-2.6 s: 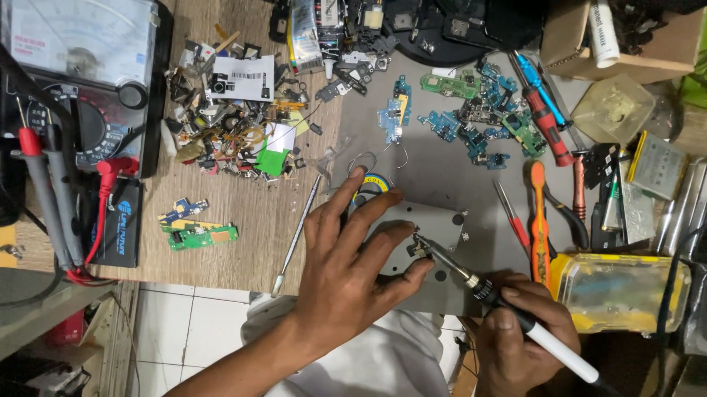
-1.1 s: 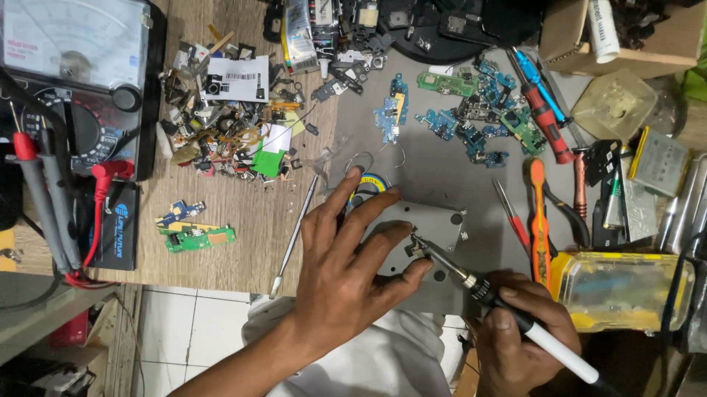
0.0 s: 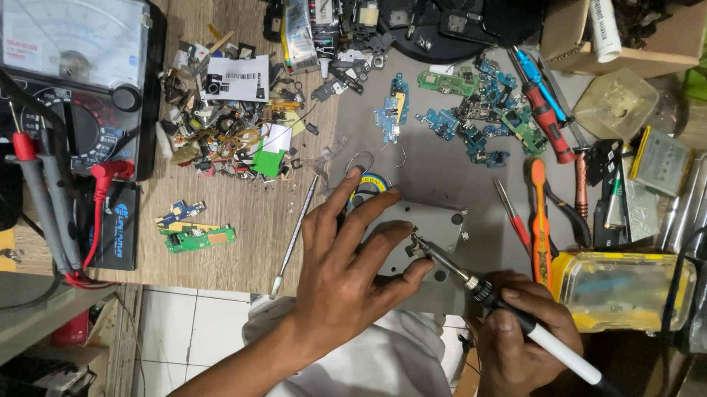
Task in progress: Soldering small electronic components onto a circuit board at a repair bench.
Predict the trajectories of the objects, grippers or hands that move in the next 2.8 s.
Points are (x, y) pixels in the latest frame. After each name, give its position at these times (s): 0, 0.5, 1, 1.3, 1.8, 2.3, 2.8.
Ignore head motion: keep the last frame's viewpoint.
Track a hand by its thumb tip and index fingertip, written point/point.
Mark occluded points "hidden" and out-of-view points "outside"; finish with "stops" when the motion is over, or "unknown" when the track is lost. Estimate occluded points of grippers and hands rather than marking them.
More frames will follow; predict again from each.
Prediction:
soldering iron with white handle: (508, 310) (506, 310) (508, 311) (505, 311) (508, 312) (524, 312) (532, 281)
left hand: (429, 258)/(408, 236) (430, 259)/(408, 235) (431, 258)/(409, 235) (434, 259)/(409, 236) (436, 258)/(413, 237) (438, 264)/(416, 239) (369, 237)/(360, 239)
right hand: (503, 309)/(507, 296) (502, 310)/(506, 296) (502, 309)/(505, 294) (502, 310)/(504, 294) (501, 312)/(507, 294) (526, 318)/(528, 299) (537, 291)/(537, 270)

